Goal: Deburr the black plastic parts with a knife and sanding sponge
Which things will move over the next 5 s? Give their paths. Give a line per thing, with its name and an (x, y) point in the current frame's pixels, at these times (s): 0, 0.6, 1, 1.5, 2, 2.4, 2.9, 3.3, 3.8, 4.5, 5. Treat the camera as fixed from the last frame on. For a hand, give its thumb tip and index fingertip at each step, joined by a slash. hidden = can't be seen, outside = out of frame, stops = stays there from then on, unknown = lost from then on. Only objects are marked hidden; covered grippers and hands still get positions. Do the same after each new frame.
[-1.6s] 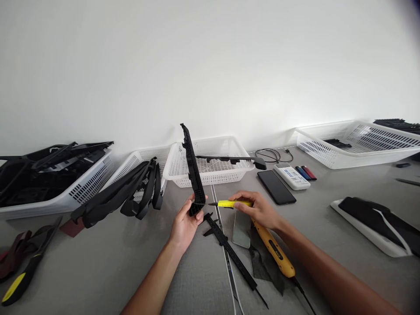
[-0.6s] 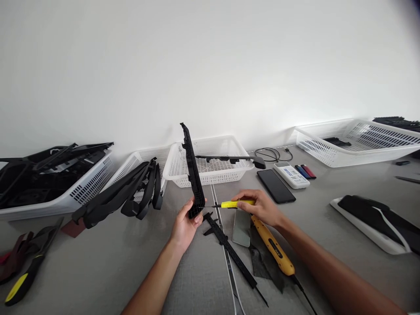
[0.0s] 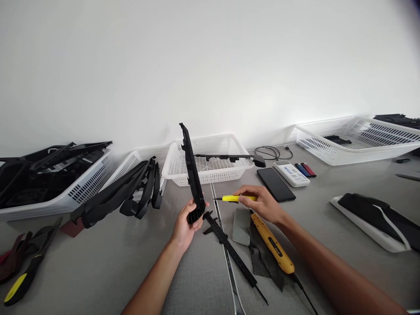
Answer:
long black plastic part: (193, 173) (194, 173) (193, 174) (199, 174) (207, 175) (211, 177) (213, 179) (213, 181) (208, 191) (206, 196) (205, 198)
yellow utility knife: (236, 199) (233, 198) (236, 205) (236, 194) (235, 195) (239, 190) (241, 190) (241, 189) (241, 187) (237, 194) (236, 196)
left hand: (198, 204)/(203, 197) (193, 198)/(202, 203) (196, 199)/(204, 197) (202, 202)/(209, 205) (208, 205)/(214, 208) (209, 208)/(214, 210) (210, 210)/(217, 211) (210, 215)/(214, 201) (210, 206)/(209, 200) (210, 207)/(207, 198) (204, 203)/(206, 197)
right hand: (236, 197)/(232, 198) (234, 196)/(234, 204) (235, 198)/(238, 206) (239, 188)/(241, 198) (236, 192)/(240, 199) (239, 188)/(243, 196) (240, 188)/(243, 195) (241, 186)/(245, 194) (240, 187)/(242, 192) (236, 194)/(235, 197) (235, 200)/(234, 197)

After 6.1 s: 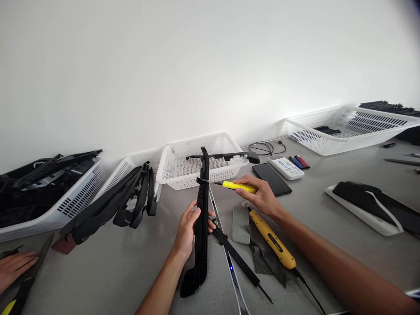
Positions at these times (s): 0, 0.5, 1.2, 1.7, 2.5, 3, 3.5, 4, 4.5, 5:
long black plastic part: (202, 212) (202, 224) (199, 238) (198, 239) (199, 247) (198, 249) (199, 249) (200, 249) stops
yellow utility knife: (236, 186) (233, 191) (233, 193) (231, 199) (231, 193) (234, 184) (233, 186) (233, 188) (233, 195) (230, 196)
left hand: (202, 206)/(205, 202) (202, 208)/(203, 199) (201, 207)/(201, 200) (201, 208)/(198, 196) (202, 207)/(201, 203) (203, 208)/(202, 200) (202, 208)/(200, 200) stops
right hand: (235, 190)/(232, 186) (234, 193)/(229, 190) (233, 194)/(229, 195) (232, 200)/(227, 201) (232, 198)/(227, 193) (237, 184)/(231, 186) (233, 192)/(229, 187) (234, 189)/(230, 191) (235, 199)/(231, 193) (232, 197)/(227, 197)

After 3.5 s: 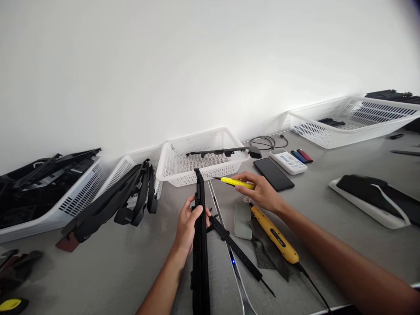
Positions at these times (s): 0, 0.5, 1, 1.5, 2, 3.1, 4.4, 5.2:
long black plastic part: (201, 245) (202, 245) (202, 245) (204, 244) (201, 243) (202, 245) (213, 253) (206, 254)
yellow utility knife: (234, 182) (234, 184) (234, 190) (231, 192) (238, 176) (242, 190) stops
grey and white sanding sponge: (243, 220) (243, 220) (243, 220) (243, 220) (243, 220) (243, 222) (222, 200) (219, 206)
left hand: (203, 204)/(200, 196) (204, 204)/(200, 196) (203, 204)/(199, 197) (200, 201)/(197, 196) (195, 198)/(196, 196) (199, 201)/(199, 198) (213, 213)/(206, 192) (202, 210)/(205, 192)
right hand: (234, 187)/(230, 183) (235, 185)/(231, 186) (236, 195)/(232, 189) (233, 192)/(228, 193) (241, 183)/(235, 168) (236, 232)/(228, 207) (229, 213)/(212, 202) (229, 216)/(211, 206)

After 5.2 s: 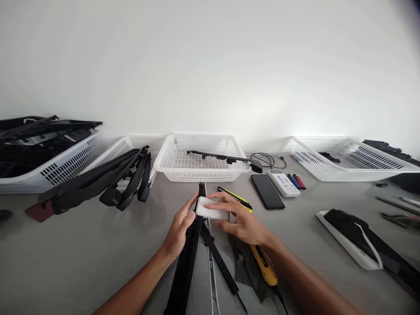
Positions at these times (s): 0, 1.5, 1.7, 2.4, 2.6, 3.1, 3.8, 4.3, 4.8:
long black plastic part: (187, 255) (187, 257) (187, 254) (188, 243) (187, 245) (191, 227) (190, 228) (194, 230) (194, 231)
grey and white sanding sponge: (213, 209) (203, 222) (210, 206) (211, 208) (208, 214) (213, 202) (226, 189) (231, 188) (231, 190)
left hand: (193, 209)/(199, 192) (184, 199)/(190, 191) unknown
right hand: (218, 222)/(203, 207) (209, 237)/(191, 220) (212, 220)/(201, 204) (215, 221)/(202, 204) (214, 223)/(199, 206) (216, 218)/(203, 201) (226, 200)/(218, 182) (239, 181)/(224, 183) (237, 182)/(224, 188)

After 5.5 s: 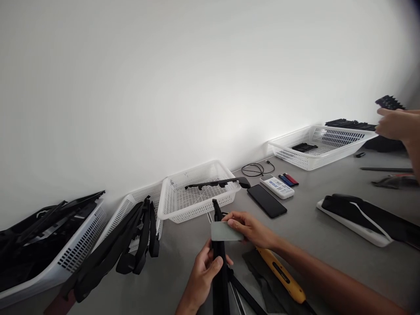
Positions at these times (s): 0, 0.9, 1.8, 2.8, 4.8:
long black plastic part: (220, 271) (216, 271) (218, 269) (217, 260) hidden
grey and white sanding sponge: (227, 231) (229, 231) (226, 219) (224, 229) (221, 254)
left hand: (221, 253)/(225, 240) (217, 253)/(217, 235) (218, 250)/(221, 239) (216, 252)/(215, 232) unknown
right hand: (228, 218)/(223, 224) (229, 220)/(226, 225) (229, 213)/(223, 214) (222, 239)/(217, 223) (222, 263)/(212, 243)

